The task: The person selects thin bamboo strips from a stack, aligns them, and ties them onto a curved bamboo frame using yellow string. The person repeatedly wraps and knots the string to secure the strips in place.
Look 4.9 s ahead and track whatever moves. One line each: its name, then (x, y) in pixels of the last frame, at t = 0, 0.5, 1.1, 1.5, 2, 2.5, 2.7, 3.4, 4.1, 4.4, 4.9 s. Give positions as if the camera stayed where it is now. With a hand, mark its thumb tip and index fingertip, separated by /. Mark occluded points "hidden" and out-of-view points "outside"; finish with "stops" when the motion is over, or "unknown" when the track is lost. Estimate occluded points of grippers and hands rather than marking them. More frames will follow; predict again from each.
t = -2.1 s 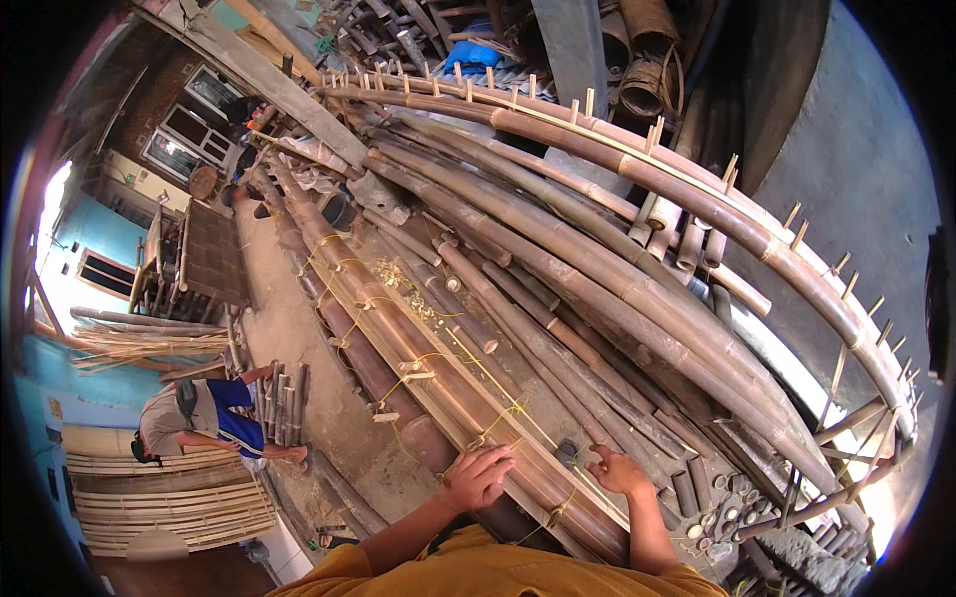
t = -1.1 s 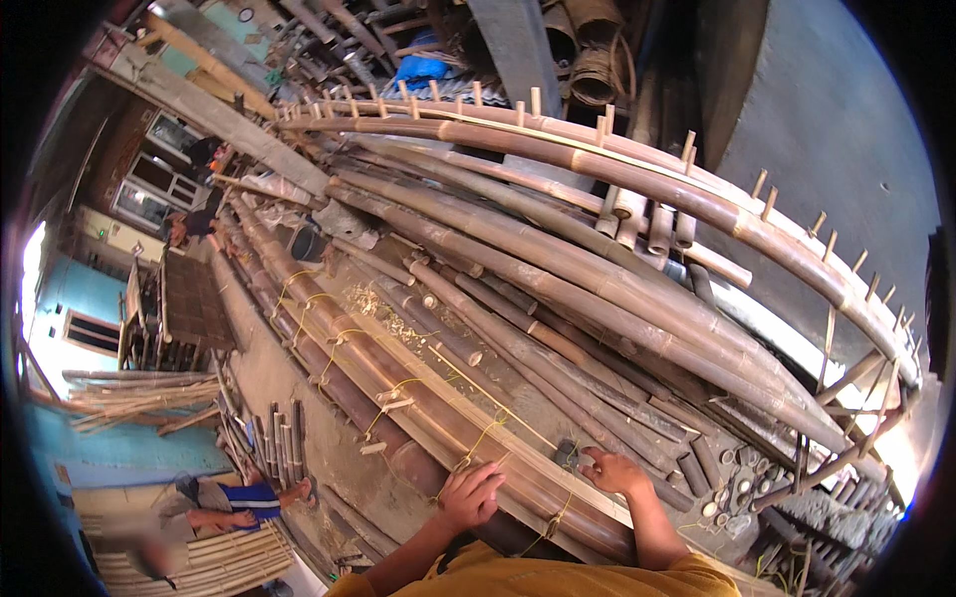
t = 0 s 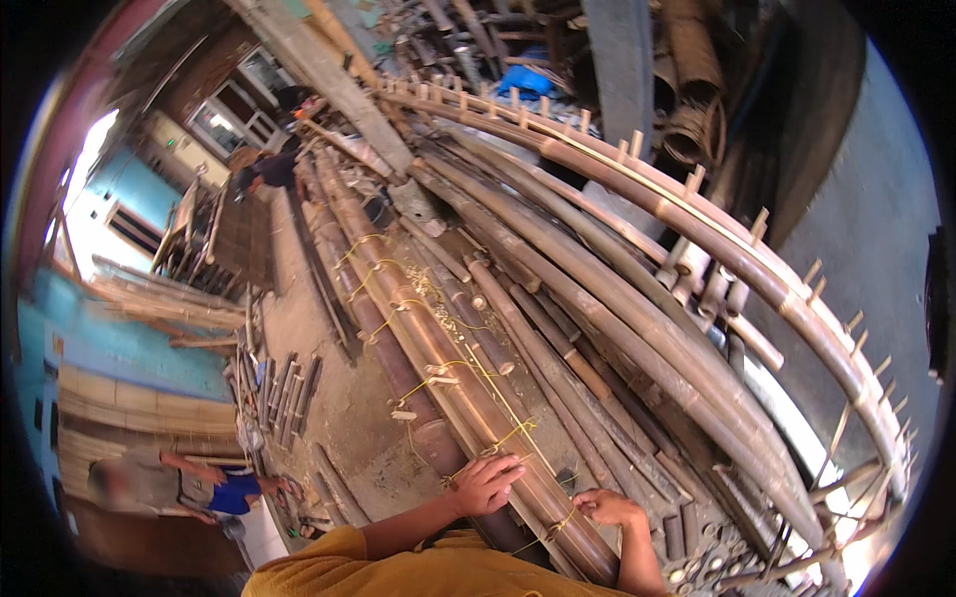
left hand: (507, 484)/(524, 468) (519, 481)/(533, 462) (483, 518)/(483, 500) (394, 588)/(401, 588) outside (409, 571)/(416, 569) (420, 568)/(427, 564) (419, 572)/(429, 571) (362, 487)/(367, 486) (358, 482)/(364, 484) (328, 450)/(328, 453)
right hand: (580, 511)/(573, 508) (611, 496)/(612, 494) (613, 477)/(622, 455) (491, 501)/(489, 484) (463, 483)/(475, 478) (453, 493)/(467, 488) (456, 492)/(470, 488) (462, 501)/(474, 502) (455, 493)/(464, 496) (440, 507)/(450, 506) (411, 565)/(419, 567)

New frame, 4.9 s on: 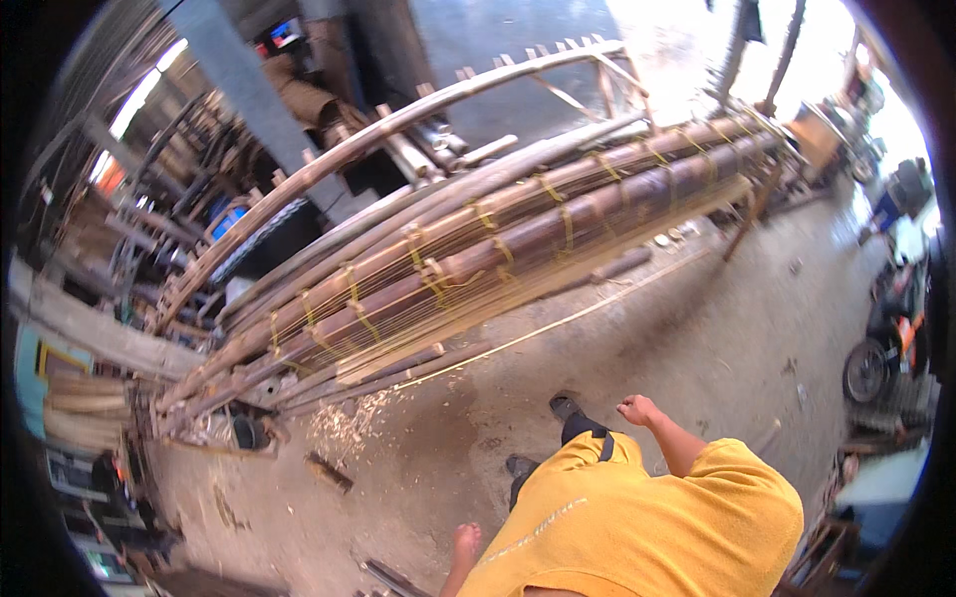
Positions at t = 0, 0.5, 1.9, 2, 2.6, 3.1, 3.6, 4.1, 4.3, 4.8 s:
left hand: (471, 522)/(476, 523) (498, 438)/(499, 437) (471, 533)/(476, 530) (465, 540)/(469, 537) (462, 563)/(470, 564) (379, 572)/(388, 570) outside outside outside outside
right hand: (618, 409)/(623, 408) (659, 440)/(660, 443) (558, 414)/(566, 417) (547, 422)/(555, 424) (376, 433)/(383, 432) (275, 503)/(281, 500) (293, 522)/(295, 519) (246, 592)/(248, 587) outside outside

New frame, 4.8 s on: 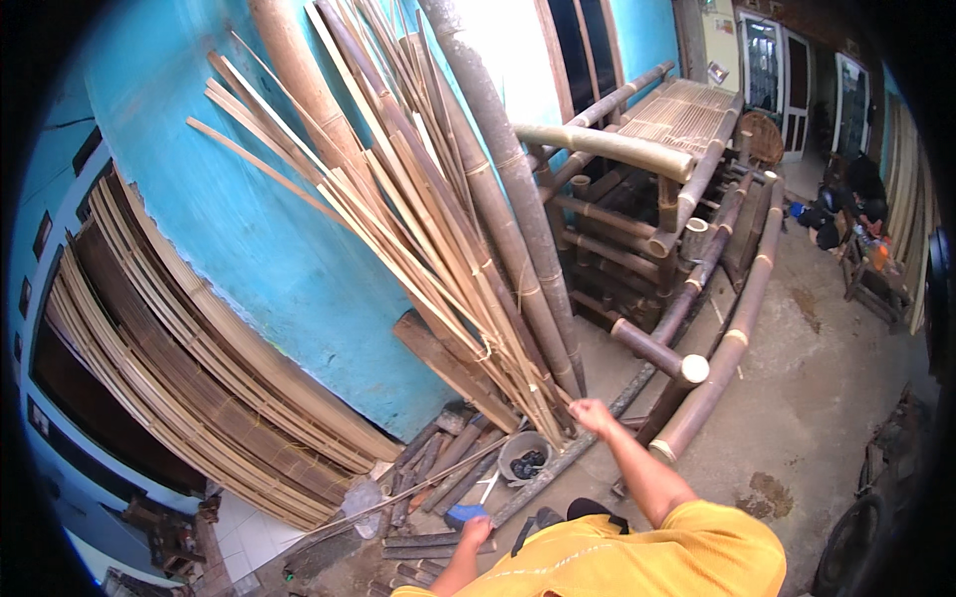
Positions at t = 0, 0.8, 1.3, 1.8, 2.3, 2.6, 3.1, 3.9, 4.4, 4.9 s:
bundle of thin bamboo strips: hidden (456, 215) (453, 230) (468, 211) (552, 167) (608, 140) (676, 135) (421, 291) (385, 559) outside
left hand: (490, 516)/(492, 519) (490, 527)/(493, 532) (497, 490)/(499, 494) (462, 394)/(447, 400) (438, 306)/(404, 321) (452, 331)/(424, 346) (462, 450)/(463, 461) (455, 497)/(460, 490) outside/(564, 586) outside
right hand: (573, 404)/(574, 404) (485, 258)/(488, 247) (468, 266)/(474, 261) (495, 252)/(500, 255) (543, 191)/(549, 200) (593, 144)/(587, 160) (683, 49)/(671, 53) (369, 307)/(369, 321) outside outside

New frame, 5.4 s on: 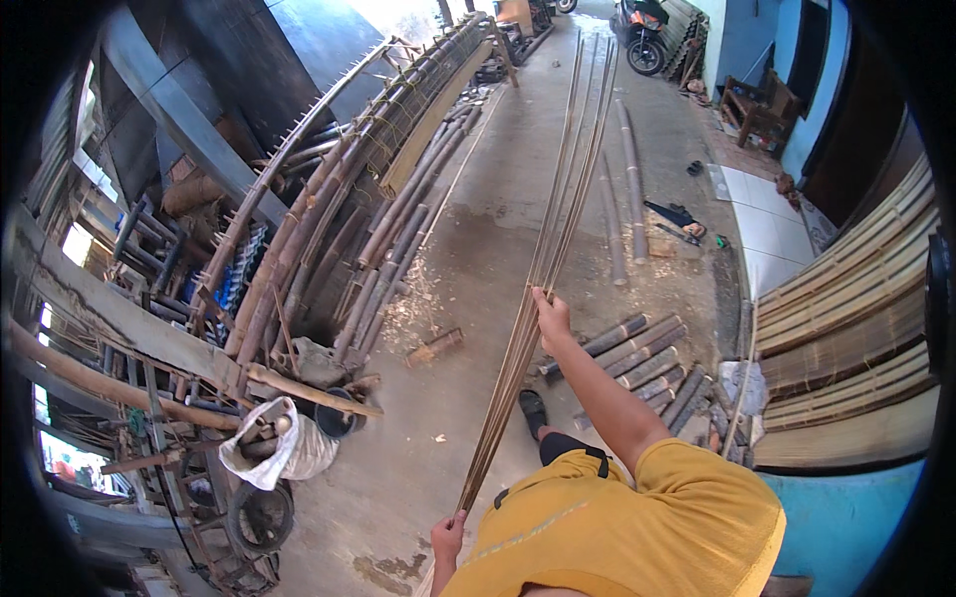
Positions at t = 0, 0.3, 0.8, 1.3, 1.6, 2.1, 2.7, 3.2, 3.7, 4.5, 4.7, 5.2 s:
bundle of thin bamboo strips: (532, 321) (486, 273) (422, 216) (413, 140) (414, 95) (415, 66) (418, 52) (420, 64) stops
left hand: (462, 511)/(458, 529) (422, 453)/(421, 474) (386, 307)/(388, 323) (385, 184)/(387, 205) (387, 127)/(388, 146) (394, 80)/(390, 93) (402, 59)/(398, 70) (399, 77)/(397, 85) (406, 76)/(404, 82) stops
right hand: (535, 288)/(532, 295) (499, 235)/(498, 243) (427, 192)/(425, 199) (424, 121)/(419, 130) (422, 83)/(419, 90) (418, 63)/(422, 66) (421, 49)/(423, 51) (423, 55)/(425, 61) (430, 44)/(427, 43) (431, 52)/(429, 54) stops

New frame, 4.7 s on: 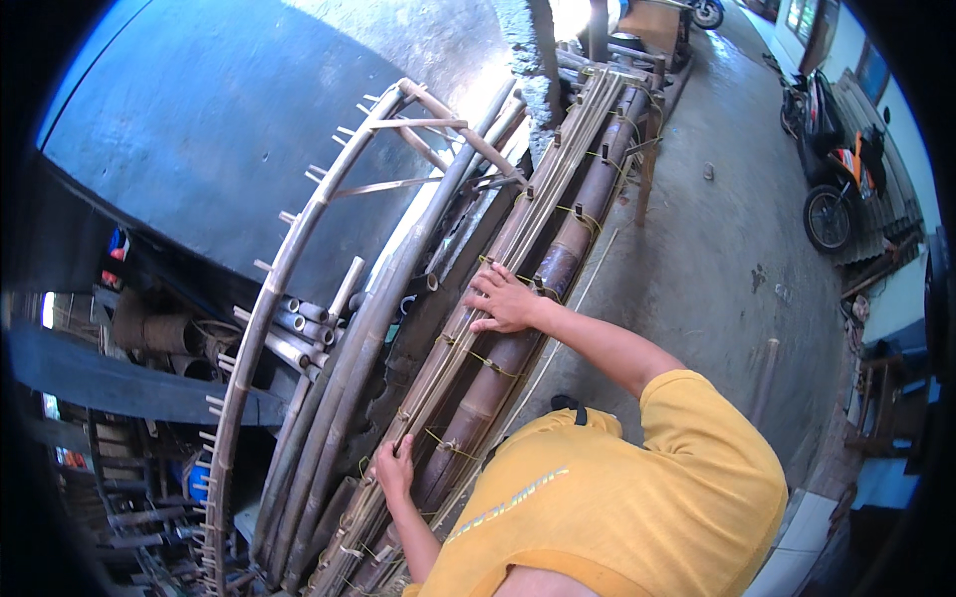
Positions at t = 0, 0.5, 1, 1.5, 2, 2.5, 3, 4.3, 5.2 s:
right hand: (475, 330)/(469, 301) (472, 331)/(473, 304) (481, 335)/(482, 299) (489, 326)/(492, 299) (483, 325)/(494, 296) (482, 322)/(472, 285) (479, 323)/(472, 288) (493, 339)/(494, 306) (504, 323)/(494, 305)

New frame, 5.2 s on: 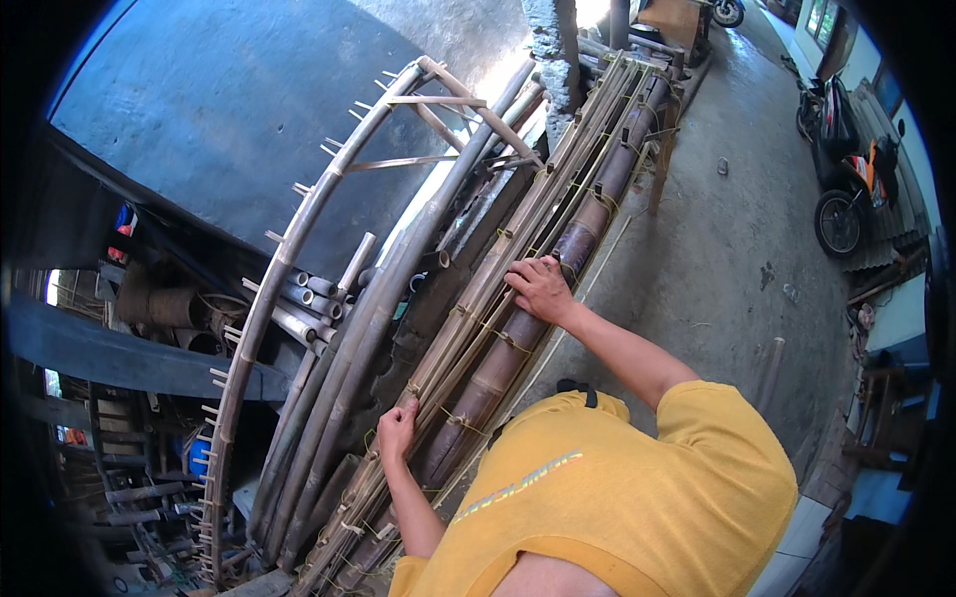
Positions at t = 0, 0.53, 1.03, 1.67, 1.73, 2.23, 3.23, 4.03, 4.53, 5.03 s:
bundle of thin bamboo strips: (478, 328) (476, 329) (479, 327) (479, 322) (479, 322) (477, 322) (474, 323) (555, 380) (588, 417) (615, 468)
left hand: (417, 401)/(407, 425) (417, 402)/(408, 426) (418, 402)/(410, 426) (421, 404)/(411, 427) (422, 403)/(411, 427) (420, 403)/(412, 426) (426, 424)/(400, 429) (465, 478)/(444, 491) (561, 471)/(552, 489) outside
right hand: (518, 299)/(509, 280) (514, 300)/(507, 279) (518, 304)/(511, 281) (515, 305)/(507, 277) (516, 305)/(508, 276) (516, 306)/(508, 271) (505, 302)/(497, 272) (588, 360)/(591, 336) (604, 396)/(605, 396) (652, 400)/(651, 406)

